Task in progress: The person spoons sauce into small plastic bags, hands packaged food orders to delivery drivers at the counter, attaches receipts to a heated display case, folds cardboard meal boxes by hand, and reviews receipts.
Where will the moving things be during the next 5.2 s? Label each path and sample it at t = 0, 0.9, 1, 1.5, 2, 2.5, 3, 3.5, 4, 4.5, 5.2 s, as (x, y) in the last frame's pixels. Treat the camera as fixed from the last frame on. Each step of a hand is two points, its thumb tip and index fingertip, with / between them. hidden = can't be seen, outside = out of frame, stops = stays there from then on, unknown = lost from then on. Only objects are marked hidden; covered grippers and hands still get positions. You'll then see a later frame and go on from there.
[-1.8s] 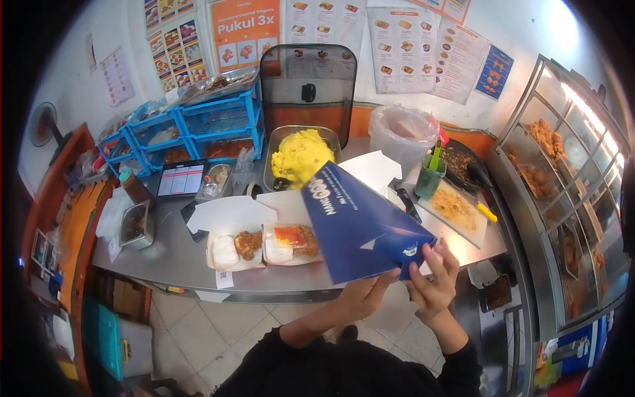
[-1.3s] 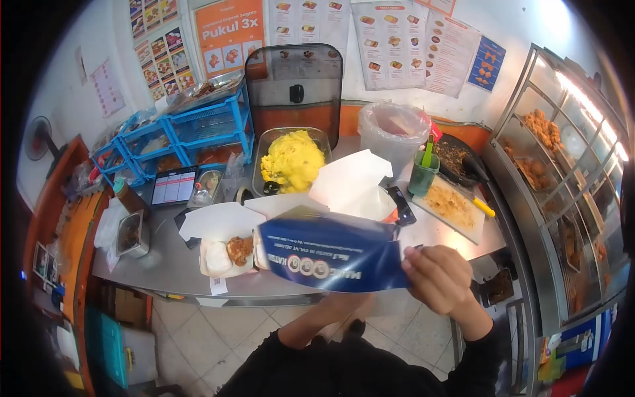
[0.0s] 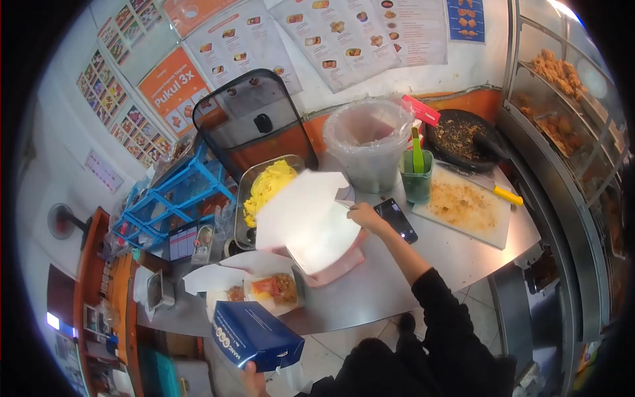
blue cardboard meal box: (256, 335) (368, 321) (393, 300) (475, 269) (488, 188) stops
empty red meal box with white inside: (316, 228) (483, 353) (466, 341) hidden hidden hidden hidden hidden hidden hidden hidden
black smartphone with lit screen: (397, 221) (397, 221) (397, 221) (397, 221) (396, 220) (387, 290) (192, 352) (177, 284) (167, 292) (109, 314) (102, 334)
black smartphone with dark screen: (195, 280) (195, 280) (195, 280) (195, 280) (195, 280) (195, 280) (195, 280) (188, 293) (181, 305) (139, 322) (106, 334)
left hand: (247, 361)/(241, 340) (370, 370)/(370, 358) (383, 356)/(385, 346) (442, 310)/(454, 302) (418, 235)/(387, 222) (401, 311)/(371, 291) (215, 363)/(200, 356) (182, 291)/(192, 287) (155, 322)/(163, 318) (122, 324)/(125, 321) (112, 341)/(114, 338)
right hand: (347, 216)/(345, 212) (473, 372)/(478, 368) (455, 357)/(464, 352) (507, 291)/(499, 282) (495, 239)/(504, 232) (395, 297)/(398, 276) (215, 348)/(212, 336) (199, 280)/(204, 269) (185, 293)/(194, 284) (129, 321)/(125, 306) (121, 335)/(118, 327)

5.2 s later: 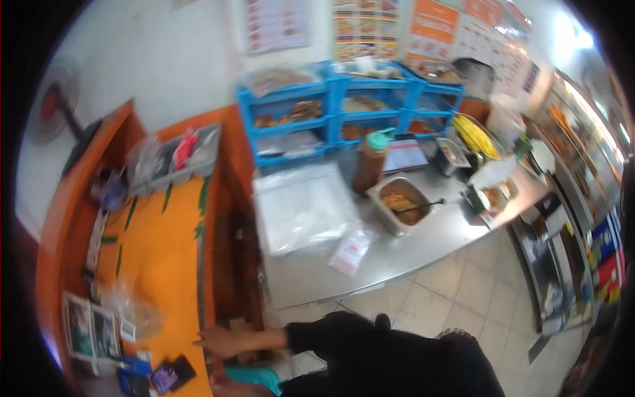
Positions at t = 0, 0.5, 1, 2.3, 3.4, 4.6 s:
red meal box with rice and fried chicken: (486, 198) (486, 198) (480, 194) (495, 182) stops
left hand: (216, 383)/(213, 373) (477, 225)/(471, 219) (468, 199)/(455, 192) (505, 162)/(501, 160) (513, 178)/(508, 169) (499, 189)/(496, 180)
right hand: (214, 358)/(197, 339) (502, 226)/(503, 221) (500, 203)/(501, 198) (514, 157)/(513, 157) (519, 175)/(517, 168) (516, 191)/(513, 184)

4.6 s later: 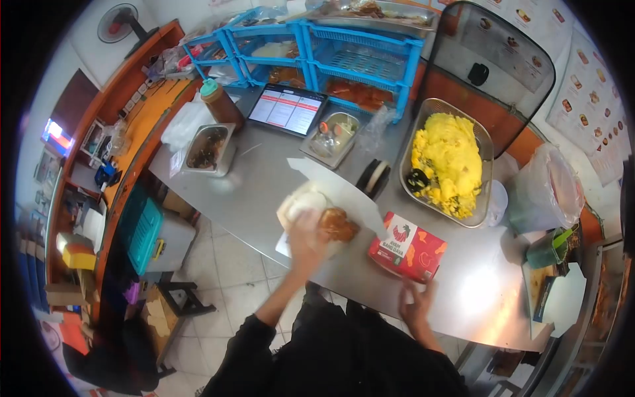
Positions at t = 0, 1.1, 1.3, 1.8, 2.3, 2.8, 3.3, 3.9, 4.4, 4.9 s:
red meal box with rice and fried chicken: (319, 218) (397, 234) (406, 239) (409, 244) (407, 242) (406, 244) (410, 245) (406, 240) (415, 242) (411, 244)
white paper receipt: (285, 244) (285, 244) (285, 244) (285, 244) (285, 244) (285, 244) (285, 244) (297, 225) (402, 263) hidden
left hand: (331, 236)/(325, 216) (383, 174)/(377, 155) (415, 177)/(419, 164) (423, 175)/(420, 176) (418, 182)/(431, 177) (396, 203)/(404, 196) (383, 224)/(399, 206) (304, 229)/(301, 206) (397, 244)/(409, 212) (386, 214)/(398, 204)
right hand: (403, 285)/(405, 270) (471, 250)/(498, 242) (470, 224)/(472, 226) (474, 211)/(474, 212) (468, 222)/(469, 214) (459, 250)/(456, 238) (440, 263)/(450, 244) (452, 267)/(494, 252) (459, 252)/(470, 236) (448, 268)/(451, 250)

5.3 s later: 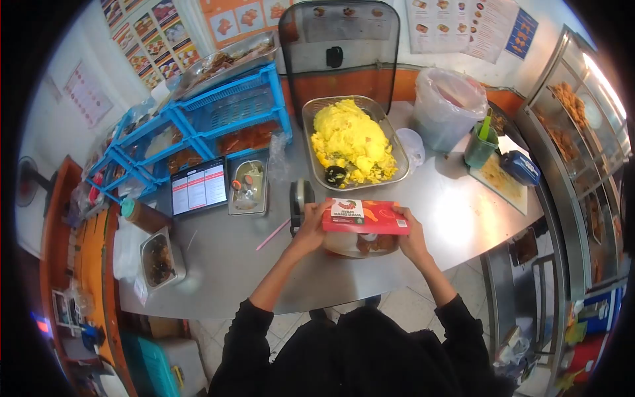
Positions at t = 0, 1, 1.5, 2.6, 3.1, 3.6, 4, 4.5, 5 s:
blue cardboard meal box: (519, 166) (519, 166) (523, 158) (294, 291) (255, 255) hidden hidden hidden hidden
red meal box with sauced chicken and egg: hidden (353, 240) (374, 208) stops
red meal box with rice and fried chicken: (363, 224) (355, 217) (346, 220) (346, 220) (348, 213) hidden hidden hidden hidden
left hand: (333, 223)/(332, 199) (338, 245)/(322, 230) (347, 259)/(317, 265) (270, 313)/(261, 308) (232, 276)/(218, 271) unknown
right hand: (398, 221)/(395, 205) (376, 242)/(382, 218) (513, 167)/(524, 153) (364, 314)/(366, 302) (386, 230)/(384, 207) unknown

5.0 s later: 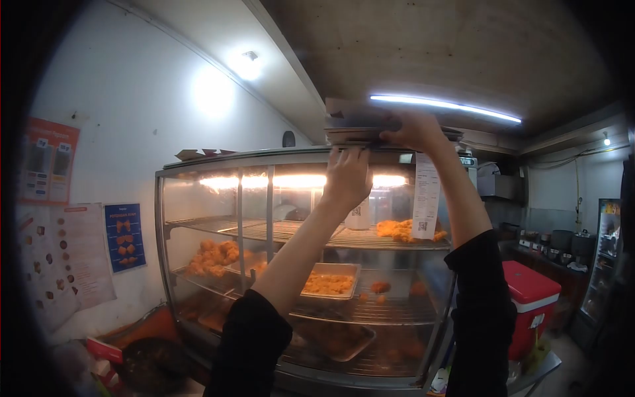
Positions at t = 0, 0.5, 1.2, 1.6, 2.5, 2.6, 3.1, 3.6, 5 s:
stack of flat cardboard box blanks: (372, 117) (374, 88) (141, 266) (158, 340) (156, 359) (153, 366) outside (159, 370) (157, 394)
left hand: (366, 166)/(364, 140) (353, 159)/(366, 140) (86, 282)/(81, 267) (85, 358)/(82, 347) outside outside outside outside unknown
right hand: (386, 130)/(389, 116) (424, 81)/(424, 80) (193, 210)/(216, 184) (193, 339)/(196, 331) (175, 362)/(177, 355) (177, 373)/(177, 366) outside (192, 380)/(189, 372) unknown

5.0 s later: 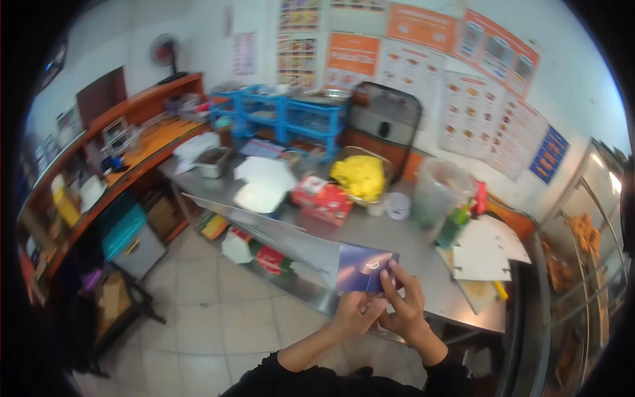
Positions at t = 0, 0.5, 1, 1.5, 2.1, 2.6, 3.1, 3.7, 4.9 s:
stack of flat cardboard box blanks: (484, 250) (484, 250) (484, 250) (484, 250) (484, 250) (484, 250) (484, 250) (484, 250) (499, 239)
blue and orange cardboard meal box: (322, 256) (189, 311) (190, 289) (292, 222) (371, 181) (436, 187) (460, 196) (431, 200) (322, 227)
left hand: (375, 285)/(382, 271) (254, 295)/(250, 268) (247, 283)/(243, 249) (302, 279)/(317, 265) (376, 208)/(376, 194) (442, 213)/(444, 200) (454, 240)/(457, 229) (445, 231)/(450, 217) (314, 257)/(318, 245)
right hand: (383, 289)/(387, 270) (218, 282)/(203, 273) (237, 266)/(218, 255) (347, 226)/(357, 193) (393, 247)/(393, 244) (455, 241)/(462, 233) (472, 227)/(477, 214) (456, 226)/(462, 220) (524, 256)/(526, 251)

